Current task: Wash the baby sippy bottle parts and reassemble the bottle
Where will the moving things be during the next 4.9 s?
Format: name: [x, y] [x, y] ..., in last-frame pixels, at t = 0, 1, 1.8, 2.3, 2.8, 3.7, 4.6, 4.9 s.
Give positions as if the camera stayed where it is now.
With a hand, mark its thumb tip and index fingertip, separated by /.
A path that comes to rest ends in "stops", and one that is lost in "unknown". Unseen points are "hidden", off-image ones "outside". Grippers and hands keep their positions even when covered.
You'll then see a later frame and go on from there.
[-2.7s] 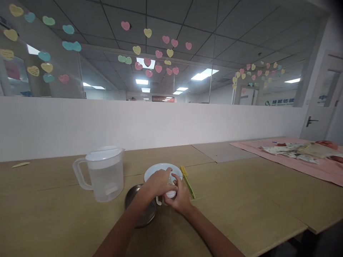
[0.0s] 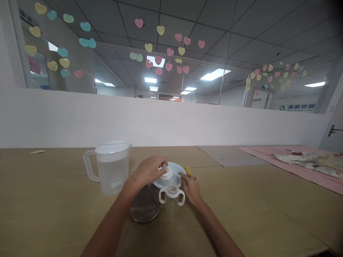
translucent plastic pitcher with lid: [113, 167] [113, 167] [113, 167] [119, 165] [123, 164] [144, 152] [142, 150] [144, 149]
white screw collar ring: [167, 174] [193, 181] [180, 180] [172, 181] stops
clear silicone nipple: [166, 168] [161, 141] hidden hidden hidden hidden hidden hidden
straw with white weighted ball: [178, 176] [169, 174] stops
left hand: [167, 169]/[167, 168] [163, 144]/[162, 144] [124, 141]/[122, 136] unknown
right hand: [183, 178]/[178, 173] [186, 181]/[197, 171] [178, 180]/[182, 171] [178, 181]/[175, 179] [184, 176]/[179, 181] [177, 183]/[179, 194] stops

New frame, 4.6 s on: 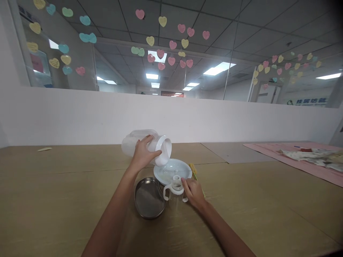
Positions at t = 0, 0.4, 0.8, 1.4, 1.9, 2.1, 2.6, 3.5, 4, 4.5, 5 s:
translucent plastic pitcher with lid: [147, 146] [149, 146] [151, 154] [148, 155] [119, 164] [120, 164] [127, 162] stops
yellow sponge brush with green handle: [194, 173] [194, 173] [194, 173] [194, 173] [194, 173] [194, 173] [194, 173] [199, 172] [206, 163] [199, 158] [188, 161]
straw with white weighted ball: [175, 171] [175, 171] [175, 171] [175, 171] [175, 171] [175, 171] [175, 171] hidden hidden [168, 169] [170, 160]
left hand: [161, 151]/[158, 138] [162, 150]/[160, 136] [155, 144]/[153, 138] [163, 152]/[161, 141] [113, 140]/[106, 146] [109, 142]/[101, 148] [118, 144]/[110, 153] [173, 178]/[169, 181] [172, 178]/[170, 180] [166, 163]/[172, 163] [173, 157]/[174, 157]
right hand: [182, 180]/[183, 191] [182, 180]/[184, 191] [182, 180]/[185, 190] [183, 180]/[185, 191] [182, 181]/[184, 192] [182, 180]/[184, 191] [185, 176]/[188, 185] [197, 183]/[196, 177] [202, 172]/[202, 167] [195, 172]/[195, 166] [189, 176]/[187, 169]

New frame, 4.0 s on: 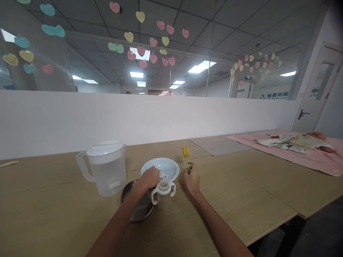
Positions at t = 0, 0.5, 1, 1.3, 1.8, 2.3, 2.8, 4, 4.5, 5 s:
yellow sponge brush with green handle: [188, 161] [179, 157] [168, 161] [168, 161] [168, 162] [177, 158] [165, 164] [163, 172] [168, 165] [169, 164]
straw with white weighted ball: hidden [155, 170] [155, 161] [154, 160] [155, 163] [155, 157] [150, 154] [144, 153] [132, 201] [143, 196]
left hand: [159, 179]/[158, 181] [152, 165]/[158, 163] [159, 157]/[160, 157] [156, 156]/[156, 156] [158, 155]/[159, 162] [155, 151]/[159, 157] [151, 149]/[153, 148] [147, 147]/[149, 150] [138, 185]/[139, 183] [162, 178]/[160, 176]
right hand: [188, 169]/[188, 164] [182, 170]/[181, 164] [175, 174]/[174, 168] [175, 174]/[174, 168] [175, 174]/[174, 168] [181, 172]/[179, 166] [175, 174]/[171, 168] [176, 177]/[173, 175] [179, 173]/[177, 171] [180, 172]/[177, 171]

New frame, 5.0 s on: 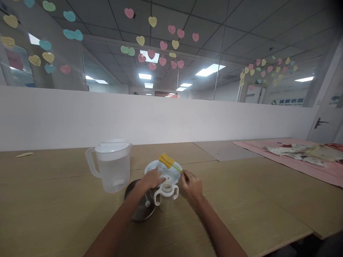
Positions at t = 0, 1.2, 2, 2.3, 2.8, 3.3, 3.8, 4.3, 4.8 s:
yellow sponge brush with green handle: [173, 166] [174, 171] [178, 169] [175, 171] [177, 169] [175, 167] [178, 166] [175, 169] [174, 173]
clear plastic bottle cap: [161, 178] [165, 162] [168, 163] [167, 164] [167, 160] [158, 158] [159, 158] [158, 159] [164, 163]
left hand: [166, 179]/[163, 177] [171, 171]/[172, 160] [172, 176]/[173, 161] [171, 176]/[172, 162] [174, 169]/[172, 161] [165, 163]/[161, 154] [163, 166]/[163, 155] [161, 166]/[164, 154] [169, 173]/[171, 160]
right hand: [184, 174]/[181, 173] [180, 177]/[184, 182] [182, 174]/[187, 183] [179, 175]/[183, 181] [180, 174]/[185, 183] [180, 172]/[184, 178] [181, 172]/[185, 179] [180, 174]/[187, 181] [179, 178]/[184, 185]

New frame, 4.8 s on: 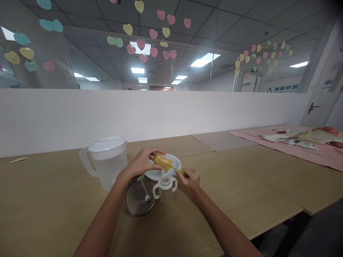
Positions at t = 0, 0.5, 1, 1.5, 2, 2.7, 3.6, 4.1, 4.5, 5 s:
yellow sponge brush with green handle: [171, 167] [171, 165] [175, 160] [173, 161] [172, 161] [174, 159] [176, 160] [180, 158] [175, 162] [177, 158]
clear silicone nipple: hidden hidden hidden hidden hidden [155, 163] [157, 152] [158, 154] [152, 158] hidden
clear plastic bottle cap: [158, 158] [136, 174] [131, 184] hidden hidden hidden [133, 184] stops
left hand: [165, 168]/[167, 155] [142, 176]/[139, 170] [131, 192]/[133, 183] [145, 171]/[149, 169] [156, 172]/[154, 170] [157, 168]/[156, 163] [160, 155]/[161, 149] [160, 155]/[159, 154] [152, 160]/[155, 159] unknown
right hand: [176, 171]/[182, 178] [176, 169]/[183, 174] [179, 167]/[185, 173] [178, 166]/[184, 172] [177, 166]/[183, 172] [179, 165]/[184, 172] [180, 167]/[185, 174] [181, 165]/[185, 173] [180, 167]/[186, 173] [181, 165]/[188, 172]

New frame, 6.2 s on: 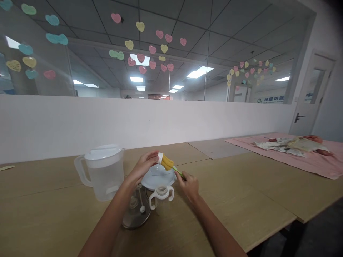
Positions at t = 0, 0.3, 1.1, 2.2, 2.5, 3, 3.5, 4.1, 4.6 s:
white screw collar ring: [160, 158] [161, 163] [153, 161] [138, 196] [135, 205] [135, 205] [135, 205] [135, 205] hidden
left hand: [159, 157]/[159, 152] [162, 164]/[163, 156] [156, 166]/[157, 145] unknown

